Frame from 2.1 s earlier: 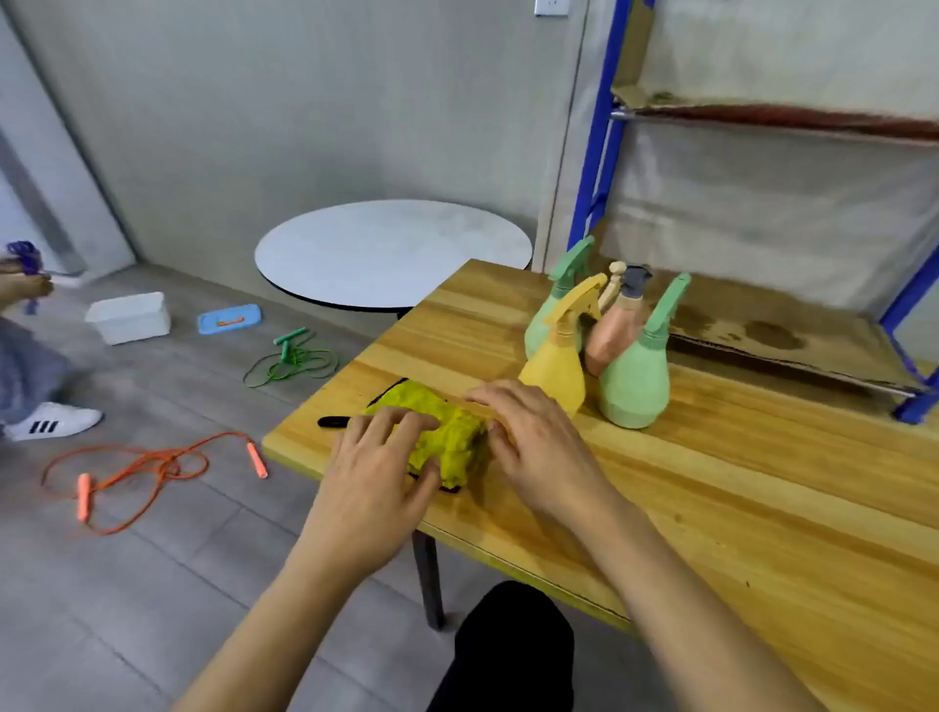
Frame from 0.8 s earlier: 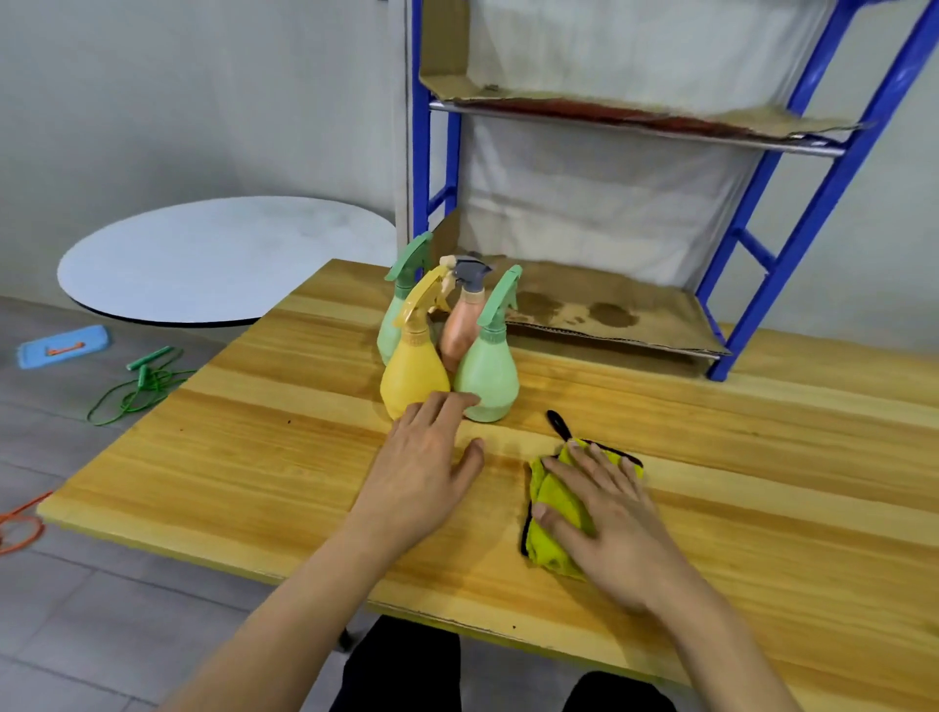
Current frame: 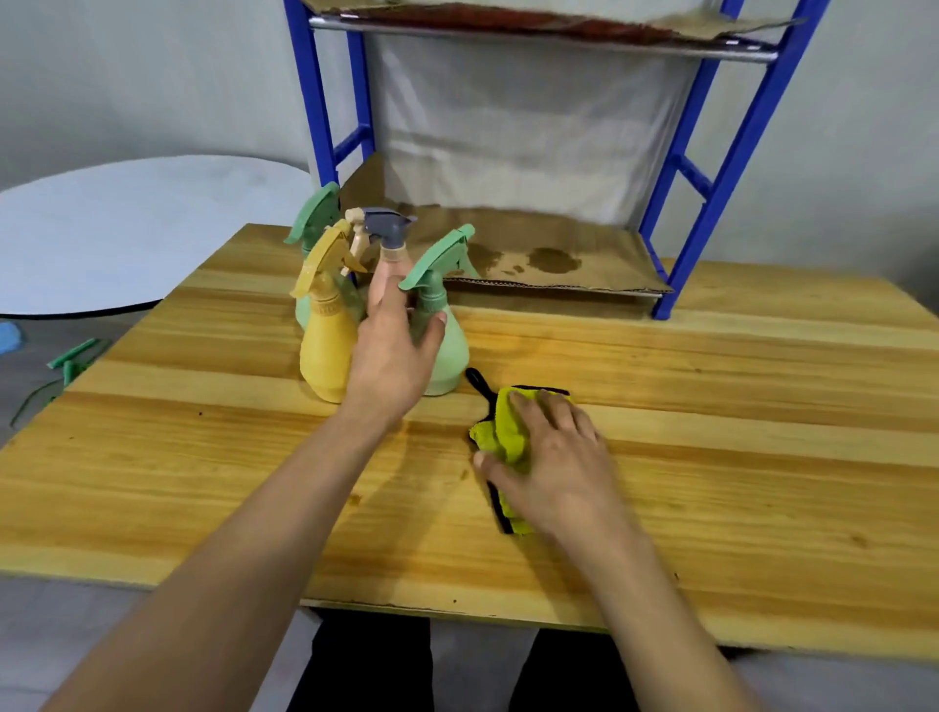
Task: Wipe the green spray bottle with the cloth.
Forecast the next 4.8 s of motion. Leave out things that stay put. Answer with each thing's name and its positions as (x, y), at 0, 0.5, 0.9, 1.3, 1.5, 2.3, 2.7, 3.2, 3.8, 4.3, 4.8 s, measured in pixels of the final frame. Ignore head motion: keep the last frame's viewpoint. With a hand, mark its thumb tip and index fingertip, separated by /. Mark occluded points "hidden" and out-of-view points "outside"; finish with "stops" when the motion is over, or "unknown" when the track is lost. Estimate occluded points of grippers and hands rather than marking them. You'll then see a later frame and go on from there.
yellow-green cloth with black trim: (518, 455) (518, 458) (579, 365) (498, 343) (509, 349) (512, 353) (458, 300) (454, 299) (418, 330) (472, 259) (484, 272)
light green spray bottle: (437, 326) (452, 374) (455, 377) (452, 379) (454, 381) (454, 385) (457, 383) (459, 382) (463, 390) (468, 399) (472, 403)
left hand: (441, 314)/(423, 286) (450, 360)/(450, 324) (460, 357)/(457, 328) (447, 367)/(456, 327) (452, 365)/(462, 327) (455, 366)/(462, 331) (472, 419)/(440, 354) (473, 419)/(435, 351) (474, 419)/(440, 365) (482, 437)/(444, 365) (488, 441)/(442, 370)
right hand: (485, 444)/(514, 384) (500, 468)/(514, 392) (599, 345)/(594, 318) (482, 326)/(496, 303) (495, 338)/(497, 313) (509, 330)/(506, 317) (441, 308)/(458, 249) (422, 288)/(466, 290) (378, 321)/(416, 282) (420, 221)/(474, 245) (481, 204)/(503, 270)

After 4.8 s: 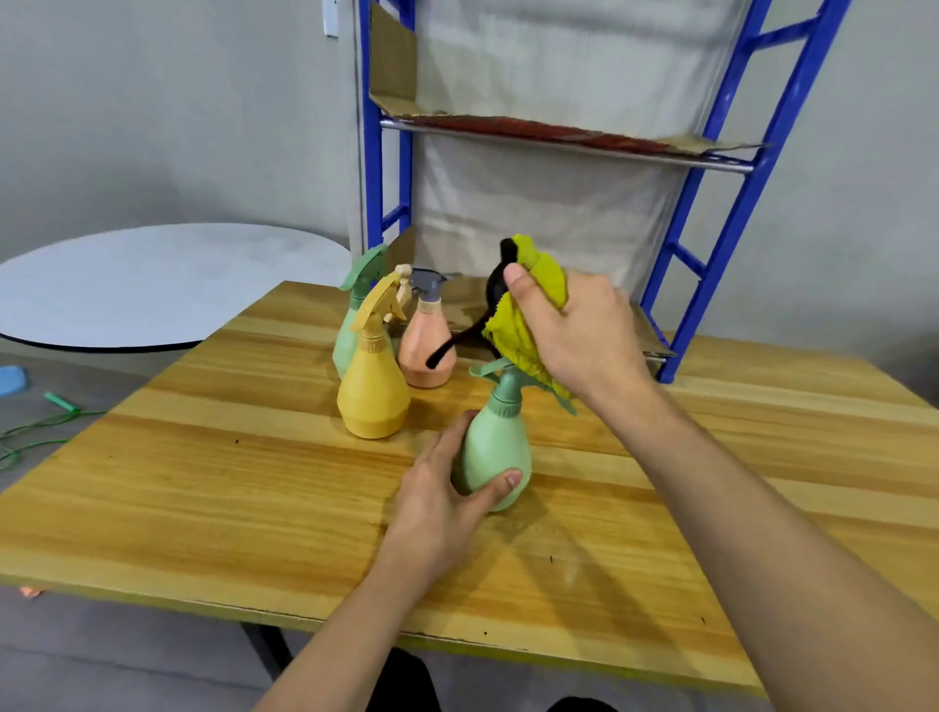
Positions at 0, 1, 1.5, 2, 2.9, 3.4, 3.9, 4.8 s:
yellow-green cloth with black trim: (528, 313) (617, 420) (540, 338) (451, 371) (585, 413) (564, 478) (526, 444) (527, 459)
left hand: (518, 473)/(473, 409) (516, 478)/(469, 405) (517, 478)/(472, 411) (518, 475)/(473, 413) (517, 478)/(470, 408) (491, 426)/(488, 393) (496, 433)/(483, 392) (495, 428)/(487, 386)
right hand: (531, 256)/(543, 313) (673, 365)/(645, 431) (542, 277)/(569, 325) (427, 353)/(459, 323) (604, 368)/(597, 397) (574, 460)/(578, 433) (523, 450)/(525, 403) (538, 460)/(527, 425)

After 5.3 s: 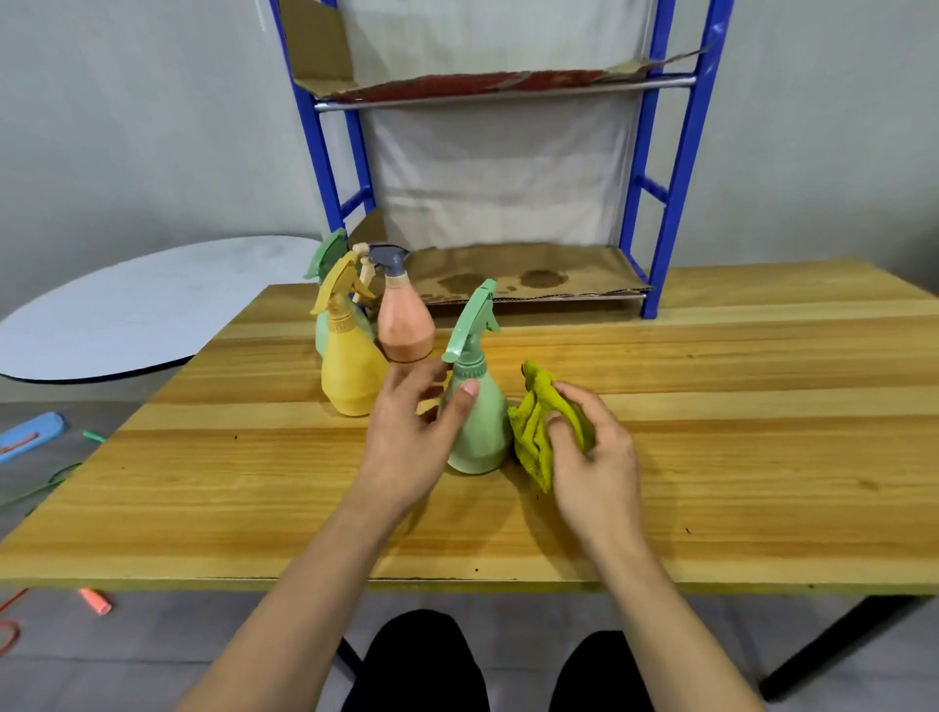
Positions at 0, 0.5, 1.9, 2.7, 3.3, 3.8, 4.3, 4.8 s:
yellow-green cloth with black trim: (546, 423) (526, 441) (540, 441) (540, 431) (526, 408) (557, 439) (514, 402) (534, 446)
left hand: (469, 385)/(452, 356) (464, 397)/(455, 358) (477, 394)/(450, 373) (481, 420)/(471, 367) (482, 420)/(468, 370) (467, 395)/(462, 353) (480, 400)/(475, 370) (478, 398)/(465, 368)
right hand: (555, 411)/(551, 378) (527, 424)/(521, 396) (547, 446)/(548, 406) (539, 405)/(528, 378) (533, 420)/(523, 387) (562, 425)/(555, 399) (519, 405)/(517, 370) (533, 437)/(528, 405)

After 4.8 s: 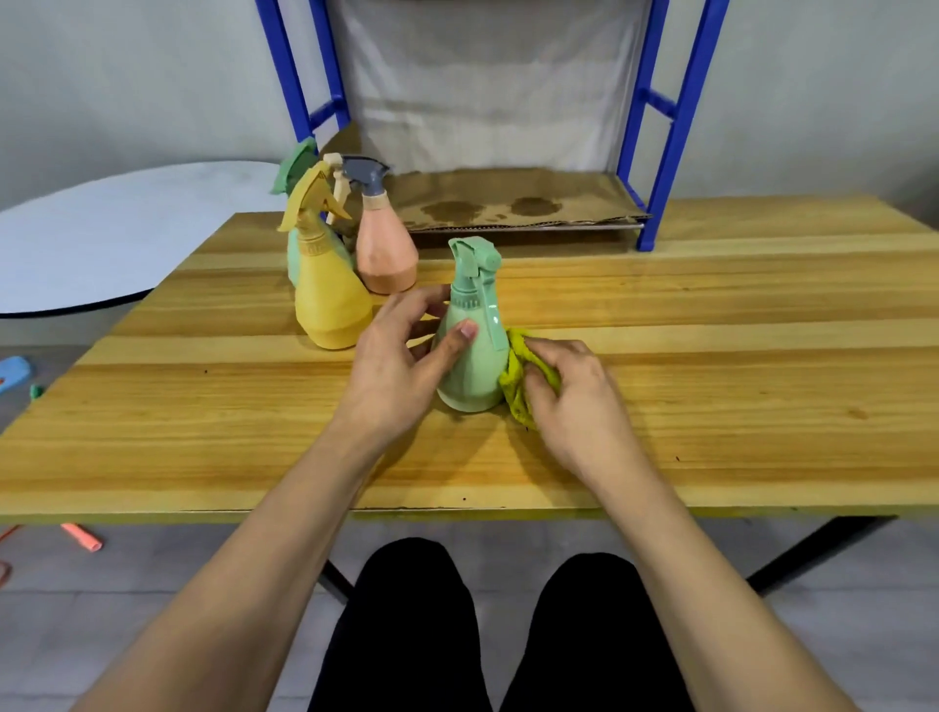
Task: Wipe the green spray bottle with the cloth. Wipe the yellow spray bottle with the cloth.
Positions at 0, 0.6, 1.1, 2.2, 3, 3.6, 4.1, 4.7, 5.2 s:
yellow-green cloth with black trim: (527, 376) (515, 361) (522, 376) (533, 365) (541, 368) (512, 394) (642, 364) (660, 358) (655, 357)
light green spray bottle: (472, 338) (469, 341) (474, 325) (465, 326) (472, 340) (486, 305) (515, 297) (635, 222) (645, 208)
left hand: (469, 323)/(454, 293) (471, 365)/(454, 300) (471, 336)/(439, 294) (448, 352)/(448, 301) (460, 372)/(448, 297) (511, 352)/(455, 296) (502, 358)/(460, 292) (613, 275)/(582, 232) (610, 278)/(580, 232)
right hand: (526, 367)/(521, 335) (517, 352)/(505, 320) (527, 365)/(522, 334) (532, 359)/(529, 325) (542, 365)/(539, 333) (511, 399)/(513, 372) (636, 375)/(633, 338) (654, 373)/(656, 337) (652, 372)/(653, 334)

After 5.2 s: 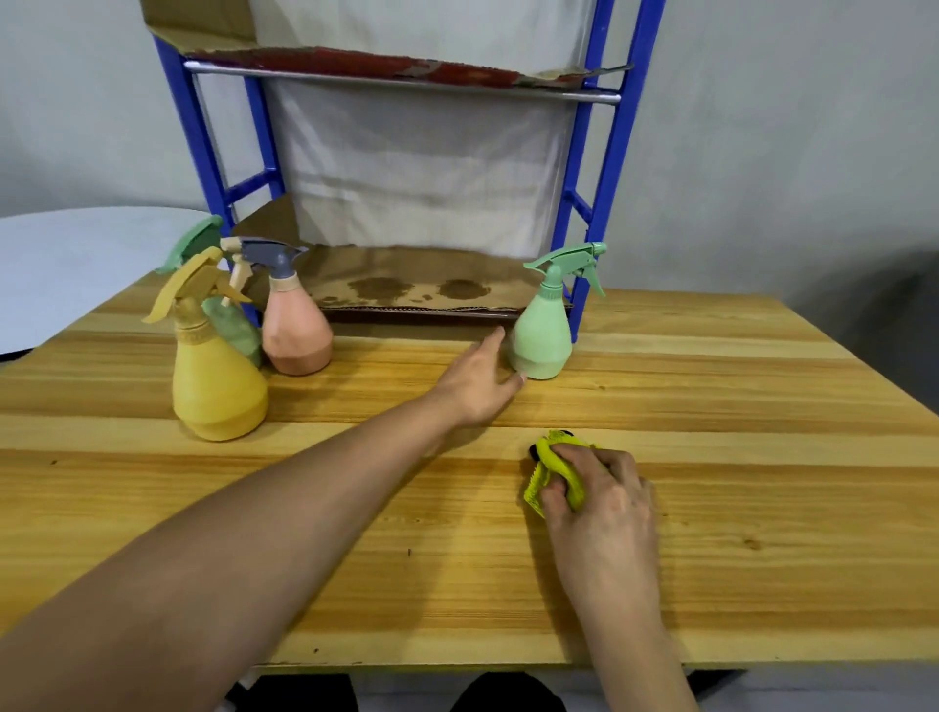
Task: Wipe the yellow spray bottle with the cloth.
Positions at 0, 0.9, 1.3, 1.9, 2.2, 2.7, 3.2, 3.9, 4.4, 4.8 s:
yellow-green cloth with black trim: (556, 471) (425, 473) (433, 492) (398, 426) (383, 426) (416, 457) (394, 438) (309, 357) (259, 304) (252, 370)
light green spray bottle: (543, 323) (501, 333) stops
yellow spray bottle: (214, 366) (219, 365) (256, 398) (319, 463) (321, 461) (318, 459) (328, 462) (330, 461) (337, 459) (338, 457)
left hand: (525, 375)/(501, 324) (229, 346)/(165, 336) (256, 377)/(237, 348) (315, 445)/(328, 410) (316, 442)/(326, 400) (312, 442)/(326, 394) (325, 444)/(329, 395) (322, 446)/(320, 387) (328, 448)/(322, 393) (342, 495)/(310, 412)
right hand: (552, 488)/(555, 446) (412, 493)/(438, 432) (426, 500)/(427, 449) (344, 404)/(354, 375) (343, 399)/(354, 380) (381, 424)/(392, 418) (357, 414)/(380, 404) (284, 395)/(282, 307) (220, 323)/(248, 259) (233, 405)/(227, 340)

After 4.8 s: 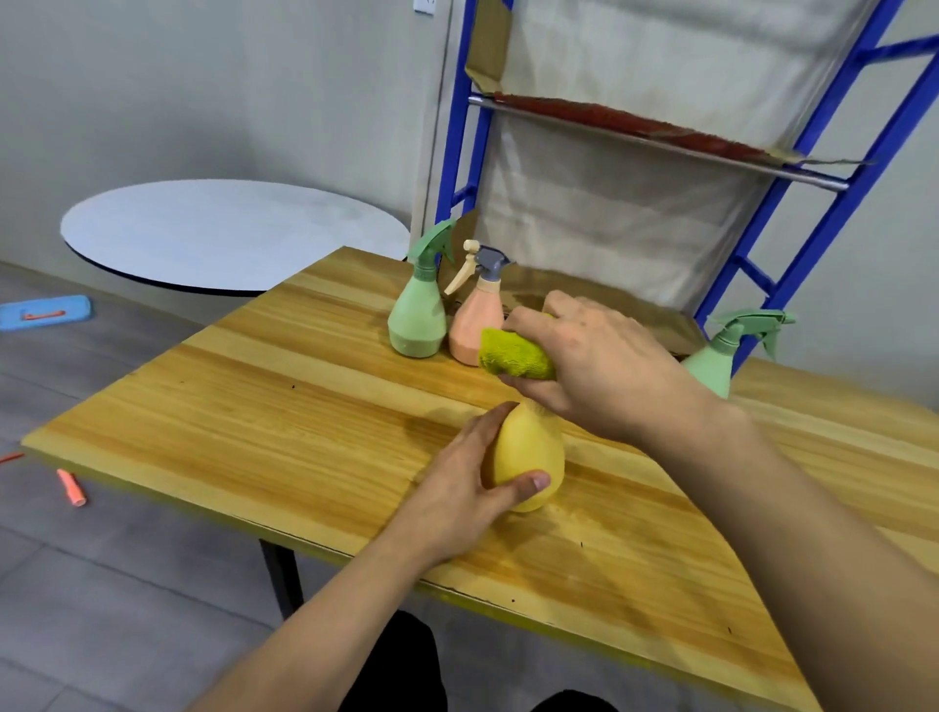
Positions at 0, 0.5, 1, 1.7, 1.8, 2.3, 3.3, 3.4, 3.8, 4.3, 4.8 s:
yellow-green cloth with black trim: (518, 354) (553, 357) (637, 377) (633, 445) (635, 489) (578, 439) (576, 442) (586, 485) (580, 499) (616, 439) (594, 494)
yellow spray bottle: (530, 443) (532, 445) (533, 446) (534, 440) (538, 438) (540, 439) (541, 435) (545, 436) (543, 435) (551, 442) (557, 441)
left hand: (548, 476)/(511, 399) (547, 475)/(514, 399) (546, 479)/(519, 402) (553, 475)/(520, 397) (558, 475)/(522, 397) (540, 437)/(543, 393) (541, 431)/(534, 386) (544, 432)/(533, 385) (546, 430)/(529, 382) (534, 440)/(541, 395) (548, 447)/(548, 395)
right hand: (501, 377)/(500, 325) (531, 376)/(540, 314) (621, 362)/(648, 336) (626, 436)/(641, 413) (627, 484)/(656, 445) (576, 449)/(589, 403) (578, 470)/(576, 421) (583, 503)/(576, 457) (571, 526)/(566, 499) (606, 454)/(611, 408) (601, 502)/(595, 462)

